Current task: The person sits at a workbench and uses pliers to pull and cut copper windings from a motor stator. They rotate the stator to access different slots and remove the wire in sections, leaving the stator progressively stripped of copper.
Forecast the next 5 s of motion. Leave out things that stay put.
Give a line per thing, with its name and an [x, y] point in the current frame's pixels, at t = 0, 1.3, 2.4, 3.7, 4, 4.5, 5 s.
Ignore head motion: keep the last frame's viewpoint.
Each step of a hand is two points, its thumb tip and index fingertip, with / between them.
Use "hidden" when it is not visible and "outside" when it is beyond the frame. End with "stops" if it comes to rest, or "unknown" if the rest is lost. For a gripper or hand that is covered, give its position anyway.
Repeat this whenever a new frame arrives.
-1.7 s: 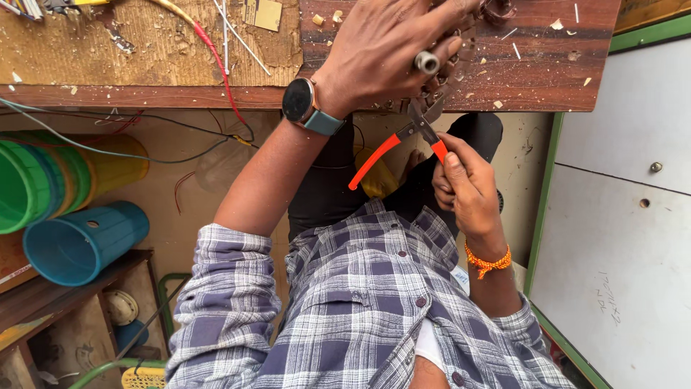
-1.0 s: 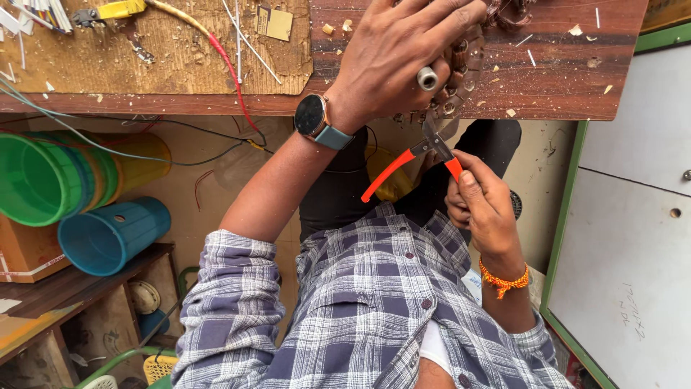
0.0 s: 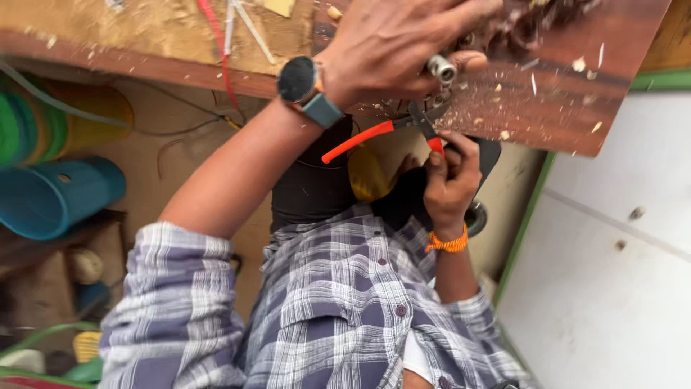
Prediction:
orange-handled cutting pliers: [415, 123] [407, 129] [395, 138] [522, 192] [439, 180] [425, 149] [415, 129]
round motor stator with copper windings and shaft: hidden [410, 44] [407, 42] [414, 64] [414, 64] [414, 64] [410, 51]
right hand: [436, 149]/[448, 130] [412, 166]/[408, 141] [388, 176]/[370, 192] [529, 209]/[517, 192] [460, 192]/[455, 174] [450, 168]/[451, 148] [444, 146]/[438, 130]

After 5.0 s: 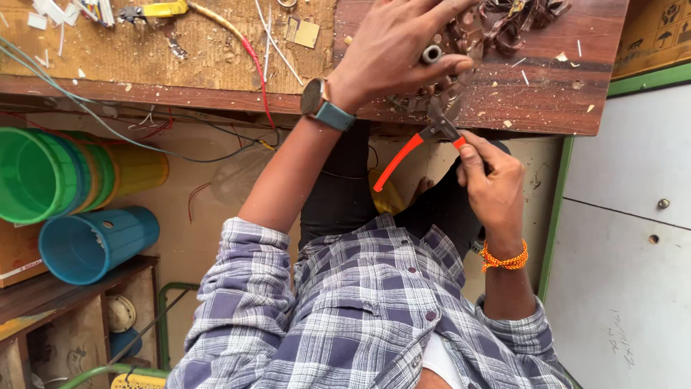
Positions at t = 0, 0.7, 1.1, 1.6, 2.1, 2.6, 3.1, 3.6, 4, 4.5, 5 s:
orange-handled cutting pliers: [435, 132] [432, 128] [421, 132] [427, 128] [430, 141] [423, 138] [414, 133] [448, 136] [521, 173] [566, 86] [587, 60]
left hand: [476, 63]/outside [484, 59]/[466, 29] [469, 52]/[469, 16] [452, 87]/[441, 21] [399, 201]/[383, 209] [403, 176]/[390, 140] [473, 65]/[470, 21] [464, 97]/[495, 4] [417, 53]/outside [396, 6]/outside [432, 10]/outside
right hand: [463, 145]/[456, 132] [450, 149]/[475, 143] [438, 153]/[448, 131] [457, 160]/[454, 131] [442, 172]/[447, 152] [426, 160]/[392, 175] [399, 164]/[386, 174] [451, 153]/[453, 152] [512, 190]/[494, 169] [527, 135]/[583, 69] [556, 93]/[601, 27]

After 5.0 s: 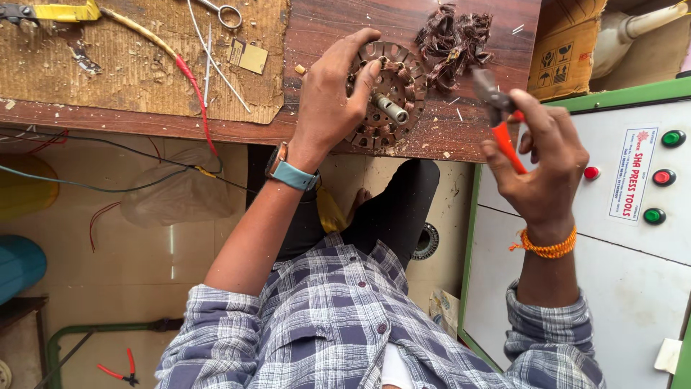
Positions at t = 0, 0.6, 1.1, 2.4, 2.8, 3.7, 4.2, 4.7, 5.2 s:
orange-handled cutting pliers: [502, 117] [484, 137] [474, 125] [491, 140] [467, 131] [473, 138] [473, 140] [449, 219] [453, 206]
round motor stator with copper windings and shaft: [377, 97] [375, 111] [373, 108] [375, 118] [372, 117] [378, 122] [376, 122] [375, 121] [381, 126]
left hand: [374, 64]/[375, 31] [370, 68]/[390, 45] [372, 71]/[388, 51] [375, 79]/[390, 59] [375, 81]/[386, 60] [374, 84]/[386, 64] [376, 83]/[388, 64] [361, 106]/[360, 60] [325, 136]/[323, 108]
right hand: [480, 141]/[511, 93] [480, 154]/[485, 118] [485, 150]/[482, 118] [489, 152]/[481, 131] [487, 149]/[475, 134] [489, 151]/[482, 138] [487, 159]/[485, 140] [458, 227]/[439, 214] [452, 220]/[442, 209]

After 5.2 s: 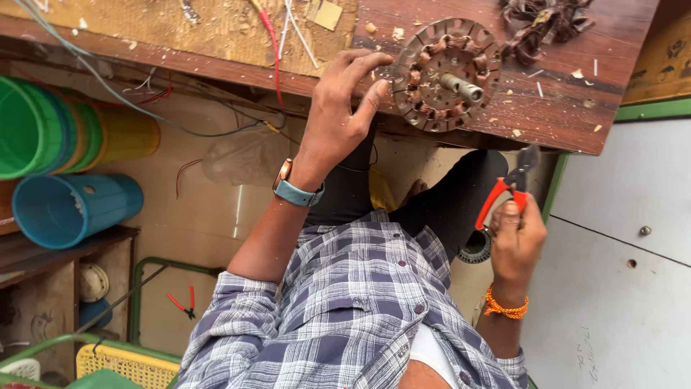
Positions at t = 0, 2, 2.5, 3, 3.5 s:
orange-handled cutting pliers: [513, 186] [441, 147] [433, 153] [430, 143] [426, 136]
round motor stator with copper windings and shaft: [446, 78] [450, 85] [446, 95] [445, 93] [444, 73]
left hand: [385, 84]/[387, 53] [489, 86]/[474, 52] [471, 89]/[496, 52] [474, 94]/[470, 71] [487, 90]/[497, 47]
right hand: [509, 200]/[499, 188] [475, 170]/[450, 163] [456, 172]/[468, 160] [450, 161]/[464, 157] [442, 157]/[440, 139]

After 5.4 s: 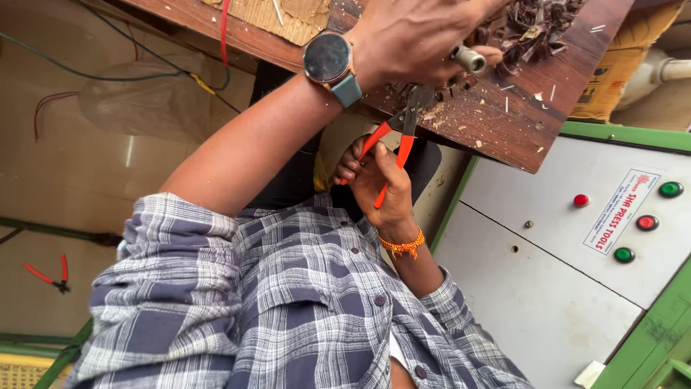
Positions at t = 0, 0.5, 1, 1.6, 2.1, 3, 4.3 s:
orange-handled cutting pliers: [402, 125] [417, 130] [450, 183] [458, 158] [417, 135] [404, 119] [406, 123]
round motor stator with copper windings and shaft: [445, 54] [441, 48] [437, 42] [437, 42] [437, 42] [433, 68] [428, 51]
right hand: [384, 146]/[362, 158] [400, 146]/[397, 153] [437, 190]/[422, 182] [470, 169]/[459, 150] [439, 162]/[429, 142] [417, 141]/[431, 142] [409, 177]/[424, 134]

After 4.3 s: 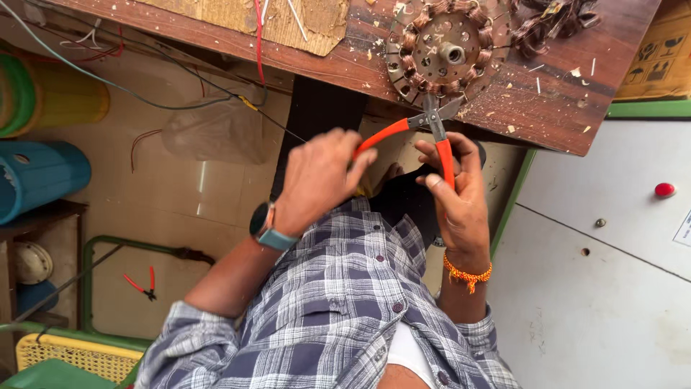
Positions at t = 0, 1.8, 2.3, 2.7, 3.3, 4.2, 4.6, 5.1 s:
orange-handled cutting pliers: [429, 124] [484, 168] [493, 160] [456, 139] [439, 139] [430, 121] [421, 126] [421, 130]
round motor stator with copper windings and shaft: [447, 50] hidden [493, 23] [493, 23] [493, 23] [465, 58] [476, 70] [468, 63]
right hand: [433, 178]/[448, 134] [484, 186]/[444, 175] [491, 178]/[500, 157] [466, 159]/[471, 133] [456, 170]/[455, 147] [436, 150]/[454, 122] [414, 160]/[391, 138] [409, 146]/[409, 139]

